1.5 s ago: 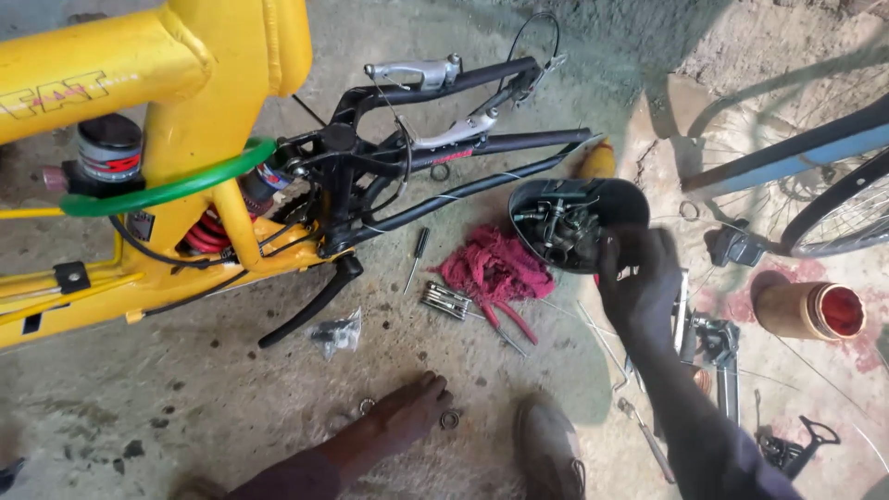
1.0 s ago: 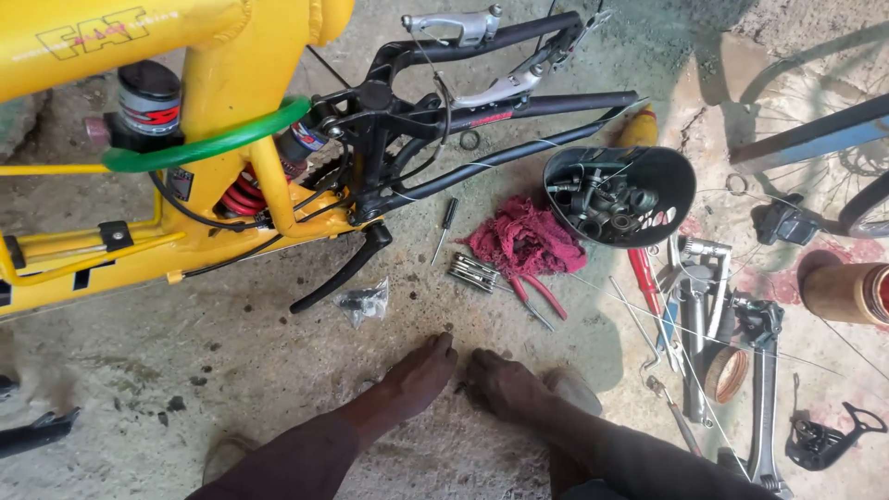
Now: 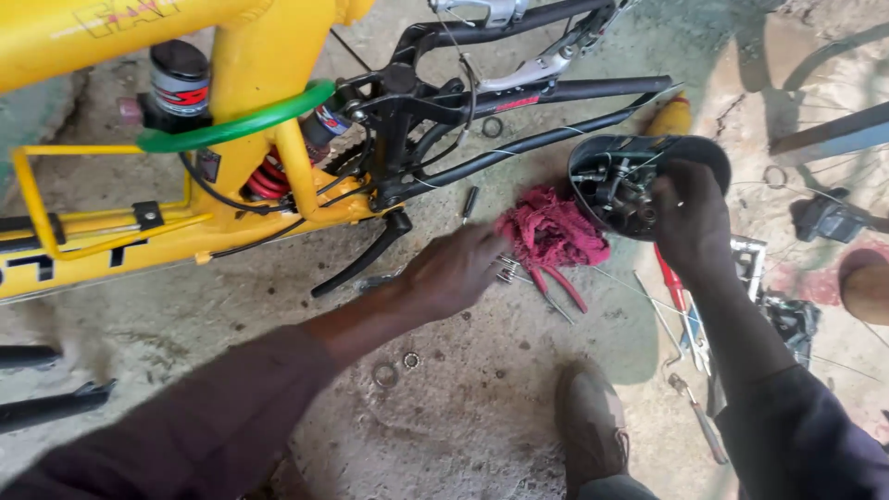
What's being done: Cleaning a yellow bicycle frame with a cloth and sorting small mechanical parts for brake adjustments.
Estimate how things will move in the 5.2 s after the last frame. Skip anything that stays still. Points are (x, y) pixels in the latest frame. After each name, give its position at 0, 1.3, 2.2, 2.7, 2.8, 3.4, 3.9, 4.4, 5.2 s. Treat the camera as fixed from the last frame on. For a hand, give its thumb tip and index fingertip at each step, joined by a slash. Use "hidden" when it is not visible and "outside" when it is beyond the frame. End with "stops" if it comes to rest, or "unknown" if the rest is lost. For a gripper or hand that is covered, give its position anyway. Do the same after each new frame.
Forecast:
dark plastic tub of bike parts: (642, 185) (642, 185) (642, 185) (728, 272) (819, 335) outside hidden hidden hidden
red cloth: (553, 229) (553, 229) (553, 229) (553, 229) (553, 229) (553, 229) (553, 229) (485, 322) (475, 360)
plain metal ring: (385, 374) (386, 393) hidden hidden hidden hidden hidden hidden hidden
left hand: (496, 264)/(491, 259) (362, 395)/(381, 377) (563, 266)/(565, 250) (679, 269)/(646, 258) (752, 333)/(701, 296) (774, 464)/(772, 458) (438, 420)/(438, 403) (444, 317)/(484, 313) (455, 348)/(458, 368)
right hand: (657, 179)/(665, 174) (468, 383)/(465, 377) (692, 193)/(740, 183) (734, 322)/(721, 333) (772, 390)/(740, 392) outside (636, 383)/(642, 355) (513, 355)/(496, 326) (486, 349)/(487, 364)

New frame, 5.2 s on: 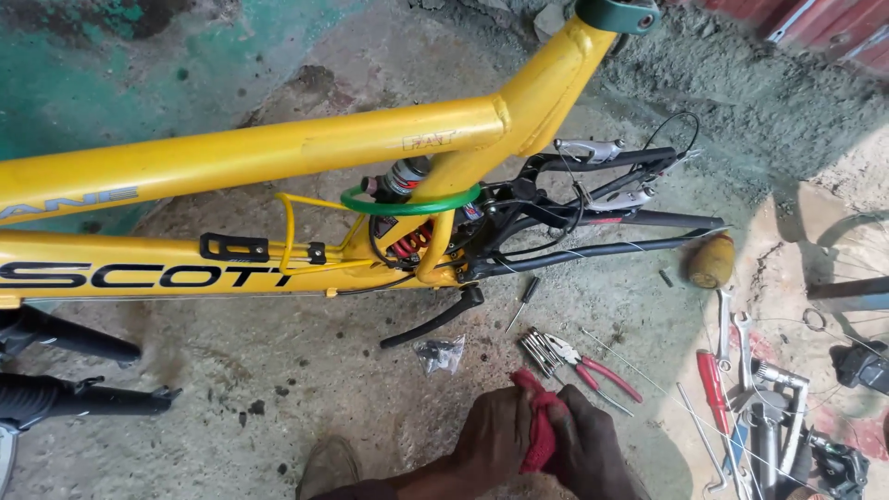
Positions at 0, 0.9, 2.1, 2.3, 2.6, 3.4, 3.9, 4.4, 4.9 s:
red cloth: (538, 421) (614, 339) outside stops
small clear plastic parts bag: (442, 354) (445, 355) (600, 293) (623, 290) (583, 270) (594, 262) (544, 337) (551, 316) (543, 339)
left hand: (534, 400)/(532, 421) (448, 375)/(445, 351) unknown
right hand: (553, 410)/(551, 425) (609, 391)/(610, 381) unknown

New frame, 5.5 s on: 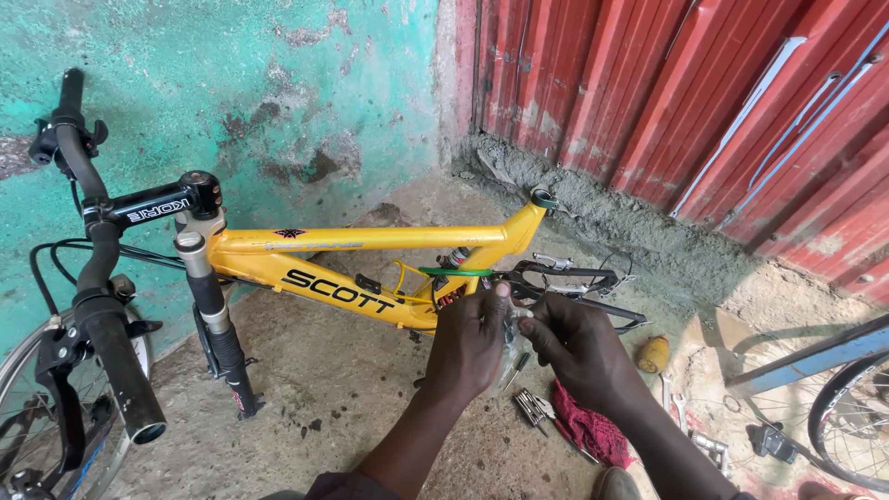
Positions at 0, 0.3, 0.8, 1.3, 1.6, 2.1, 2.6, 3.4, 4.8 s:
small clear plastic parts bag: (511, 350) (506, 361) (528, 352) (529, 349) (468, 286) (511, 333) (500, 325) (499, 328) (515, 335)
left hand: (508, 288)/(495, 334) (510, 292)/(499, 332) (530, 315)/(542, 300) (510, 301)/(529, 303) (464, 262)/(487, 244) (500, 296)/(523, 268) (487, 293)/(492, 291) (495, 287)/(498, 286) (501, 310)/(510, 319)
right hand: (523, 329)/(537, 347) (517, 338)/(539, 354) (548, 308)/(551, 330) (526, 335)/(538, 350) (490, 418)/(508, 422) (538, 310)/(539, 296) (520, 313)/(525, 307) (529, 316)/(525, 301) (539, 307)/(543, 293)

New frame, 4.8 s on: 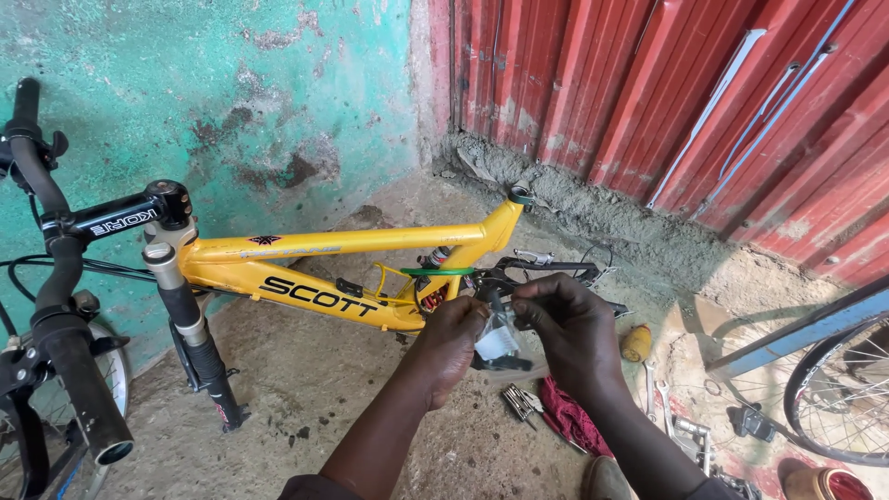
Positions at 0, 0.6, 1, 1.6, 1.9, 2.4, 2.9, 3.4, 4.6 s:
small clear plastic parts bag: (496, 337) (486, 356) (480, 360) (485, 359) (490, 362) (496, 365) (498, 368) (490, 372) (501, 416)
black brake pad with bolt: (497, 301) (519, 287) (497, 298) (502, 301) (501, 308) (497, 309) (499, 313) (491, 314) (506, 357)
left hand: (481, 314)/(490, 322) (478, 292)/(506, 333) (496, 310)/(500, 315) (494, 311)/(502, 316) (502, 311)/(508, 325) (502, 317)/(506, 313) (509, 319)/(509, 315) (500, 325)/(497, 321) (507, 382)/(517, 370)
right hand: (517, 309)/(521, 295) (537, 297)/(542, 281) (526, 299)/(520, 300) (530, 302)/(521, 320) (520, 320)/(520, 307) (534, 297)/(519, 336) (525, 307)/(520, 333) (519, 314)/(514, 329) (522, 376)/(519, 366)

